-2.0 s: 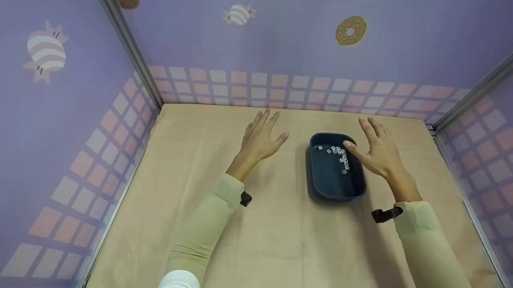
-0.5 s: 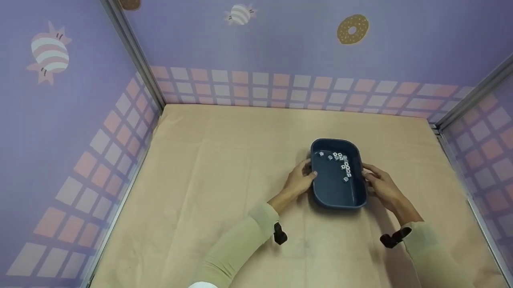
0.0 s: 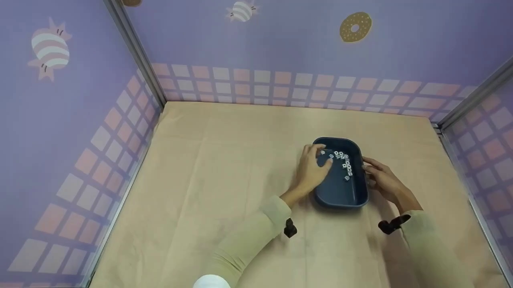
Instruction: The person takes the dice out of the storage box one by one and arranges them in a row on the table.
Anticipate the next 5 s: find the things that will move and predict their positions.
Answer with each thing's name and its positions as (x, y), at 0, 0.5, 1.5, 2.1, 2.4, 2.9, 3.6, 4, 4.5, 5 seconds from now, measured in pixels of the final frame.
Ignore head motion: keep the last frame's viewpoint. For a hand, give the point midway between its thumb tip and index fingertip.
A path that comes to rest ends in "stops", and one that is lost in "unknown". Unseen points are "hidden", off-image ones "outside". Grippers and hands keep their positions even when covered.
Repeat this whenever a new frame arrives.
small white die: (347, 178) (347, 178) (347, 178) hidden hidden hidden hidden hidden (301, 170) (301, 170)
left hand: (328, 151) (346, 163) (345, 174) (322, 149) (301, 156) (300, 166) (302, 162) (326, 152) (352, 168) (351, 173)

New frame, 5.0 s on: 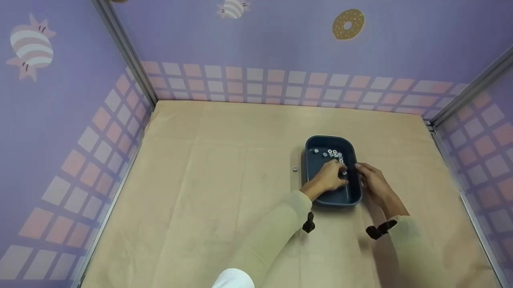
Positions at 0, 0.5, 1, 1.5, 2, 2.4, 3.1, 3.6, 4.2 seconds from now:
small white die: (345, 173) (344, 179) (347, 175) (312, 159) (291, 166) stops
left hand: (344, 172) (341, 177) (346, 171) (311, 156) (290, 163) (291, 165) (294, 166) (305, 151) (318, 144)

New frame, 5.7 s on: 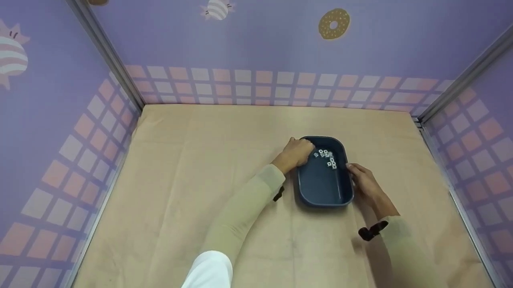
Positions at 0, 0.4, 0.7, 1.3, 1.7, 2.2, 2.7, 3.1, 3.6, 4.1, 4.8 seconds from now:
small white die: hidden hidden hidden (310, 146) (287, 158) (279, 169) (277, 172) (279, 170) (279, 171) (280, 170) hidden
left hand: (305, 151) (302, 154) (304, 154) (307, 144) (286, 155) (275, 167) (274, 169) (276, 167) (280, 168) (282, 168) (293, 149)

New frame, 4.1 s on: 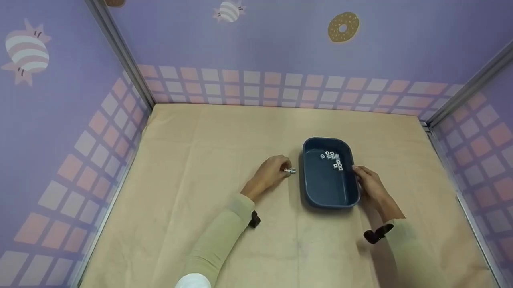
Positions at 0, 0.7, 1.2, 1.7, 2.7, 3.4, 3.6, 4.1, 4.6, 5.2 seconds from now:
small white die: (335, 166) (335, 166) (335, 166) (335, 166) (338, 165) (310, 168) (302, 168) (283, 170) stops
left hand: (288, 168) (300, 150) (331, 153) (336, 159) (337, 162) (297, 161) (285, 161) (281, 168) (283, 168) (285, 166)

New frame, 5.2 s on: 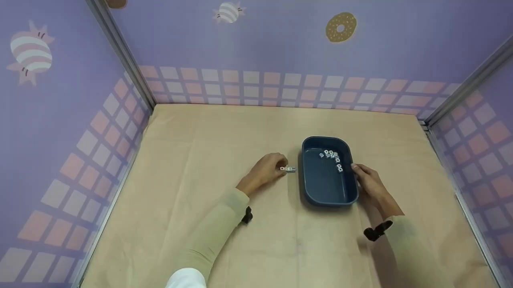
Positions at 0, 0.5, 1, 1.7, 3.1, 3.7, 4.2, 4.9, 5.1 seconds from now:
small white die: (340, 170) (340, 170) (340, 170) (340, 170) (338, 176) (337, 161) (302, 155) (278, 168) (278, 168)
left hand: (285, 164) (307, 147) (334, 151) (339, 167) (337, 173) (336, 157) (301, 154) (276, 167) (277, 167)

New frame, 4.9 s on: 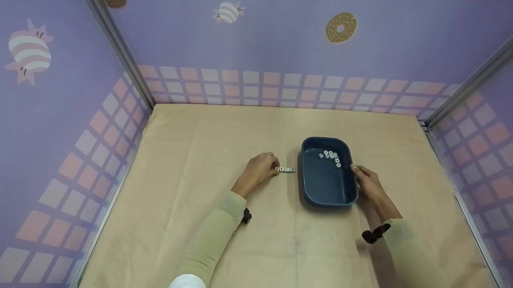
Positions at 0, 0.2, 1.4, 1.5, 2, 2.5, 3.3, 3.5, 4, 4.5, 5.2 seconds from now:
small white die: (338, 165) (338, 165) (338, 165) (338, 165) (338, 165) (338, 165) (338, 174) (338, 174) (338, 171) (345, 161) (303, 155)
left hand: (275, 168) (276, 167) (309, 152) (317, 154) (339, 160) (337, 164) (334, 171) (334, 171) (335, 165) (342, 158) (300, 154)

